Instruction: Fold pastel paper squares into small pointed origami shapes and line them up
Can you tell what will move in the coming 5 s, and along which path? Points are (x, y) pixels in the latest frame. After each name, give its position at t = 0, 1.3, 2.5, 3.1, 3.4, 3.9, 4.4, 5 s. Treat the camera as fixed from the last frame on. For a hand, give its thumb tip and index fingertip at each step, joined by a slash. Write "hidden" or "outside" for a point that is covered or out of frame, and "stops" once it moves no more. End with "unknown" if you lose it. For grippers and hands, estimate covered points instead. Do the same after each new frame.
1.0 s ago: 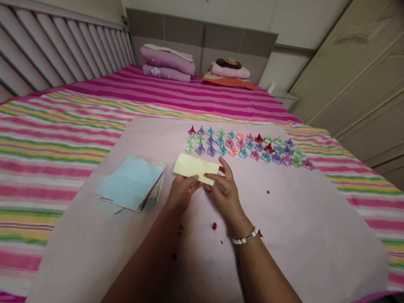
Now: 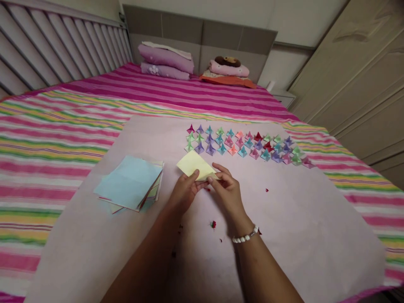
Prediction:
pale yellow origami paper: (196, 166) (214, 172) (218, 177) (215, 180) stops
left hand: (201, 169)/(205, 166) (212, 181)/(207, 164) (214, 184)/(211, 169) (209, 175)/(208, 179) unknown
right hand: (209, 178)/(209, 179) (217, 173)/(215, 169) (220, 174)/(221, 169) (212, 179)/(215, 175) (223, 169)/(217, 179) (220, 171)/(218, 178) (213, 178)/(212, 173) (211, 180)/(210, 175)

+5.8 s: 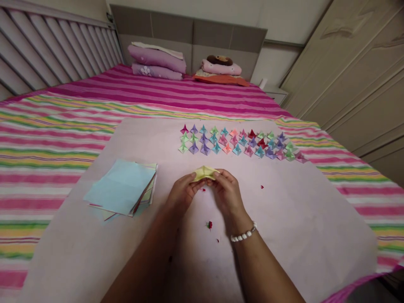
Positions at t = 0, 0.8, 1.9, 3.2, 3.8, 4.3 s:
left hand: (198, 173)/(202, 171) (202, 176)/(202, 172) (201, 179)/(200, 177) (203, 181)/(202, 177) stops
right hand: (214, 173)/(212, 172) (204, 179)/(206, 178) (206, 178)/(208, 177) (208, 178)/(209, 177) (210, 178)/(209, 179) (208, 176)/(211, 176)

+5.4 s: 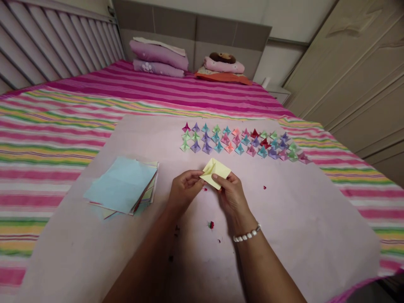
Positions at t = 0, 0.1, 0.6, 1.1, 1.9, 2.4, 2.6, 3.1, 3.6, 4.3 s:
pale yellow origami paper: (215, 173) (216, 172) (215, 173) (211, 172) (209, 173) (210, 180) (209, 179) (206, 178) (203, 185) (206, 179)
left hand: (206, 180)/(204, 174) (205, 179)/(204, 174) (207, 179)/(207, 181) (211, 184)/(207, 176) (208, 179)/(203, 170) (210, 186)/(216, 175) (209, 184)/(212, 174) (203, 179)/(205, 177) (203, 175)/(200, 176) (203, 174)/(204, 175)
right hand: (212, 175)/(215, 170) (213, 175)/(215, 170) (215, 174)/(216, 174) (215, 170)/(214, 173) (209, 176)/(211, 176) (216, 173)/(218, 165) (216, 172)/(217, 165) (206, 180)/(207, 175) (207, 179)/(208, 182) (212, 175)/(211, 181)

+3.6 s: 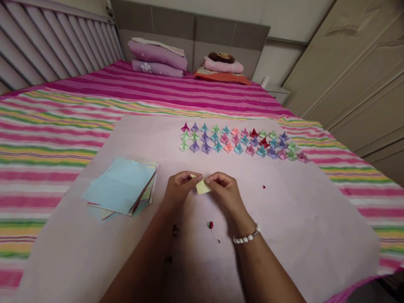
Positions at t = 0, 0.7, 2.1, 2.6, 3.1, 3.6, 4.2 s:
pale yellow origami paper: (202, 185) (205, 179) (208, 177) (207, 184) (210, 179) (213, 178) (205, 176)
left hand: (202, 176)/(199, 176) (202, 174)/(203, 175) (210, 183)/(207, 175) (203, 183)/(204, 177) (206, 182)/(208, 182) (209, 186)/(212, 176) (206, 177)/(201, 166)
right hand: (206, 180)/(207, 183) (211, 175)/(210, 181) (209, 180)/(204, 179) (209, 180)/(207, 176) (213, 179)/(213, 174) (215, 175)/(215, 174) (206, 179)/(209, 180)

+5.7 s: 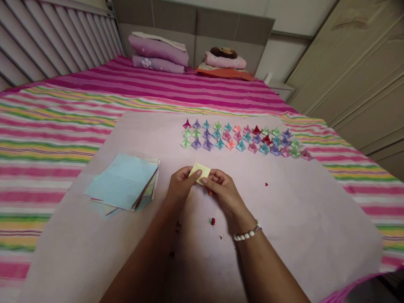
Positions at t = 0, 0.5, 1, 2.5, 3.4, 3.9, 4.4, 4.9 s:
pale yellow origami paper: (200, 173) (207, 175) (207, 175) (205, 176) (204, 172) (209, 176) stops
left hand: (203, 171)/(203, 171) (207, 175)/(206, 170) (205, 177)/(205, 175) (207, 177)/(207, 176) (204, 171)/(206, 171) (206, 174)/(204, 171) (207, 174)/(205, 173) (209, 178)/(207, 173)
right hand: (203, 179)/(203, 175) (211, 174)/(212, 170) (212, 176)/(213, 174) (208, 177)/(208, 177) (211, 172)/(211, 177) (213, 172)/(211, 176) (209, 176)/(207, 173) (208, 176)/(206, 175)

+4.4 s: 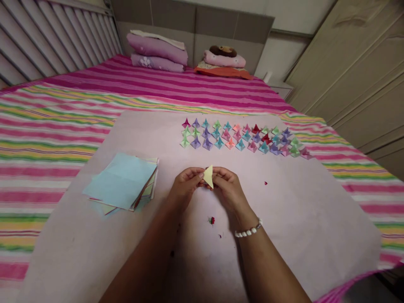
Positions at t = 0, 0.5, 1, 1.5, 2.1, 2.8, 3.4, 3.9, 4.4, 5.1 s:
left hand: (206, 173)/(204, 172) (208, 177)/(206, 172) (204, 181)/(213, 176) (205, 174)/(206, 173) (203, 171)/(202, 177) (204, 170)/(200, 178) (205, 174)/(200, 170) (205, 175)/(201, 171) (208, 176)/(204, 173) (208, 175)/(202, 176)
right hand: (208, 175)/(206, 172) (208, 175)/(205, 174) (211, 172)/(210, 171) (208, 173)/(207, 172) (200, 178)/(203, 184) (200, 182)/(205, 184) (207, 174)/(209, 167) (206, 176)/(207, 167) (206, 176)/(208, 173) (209, 177)/(208, 175)

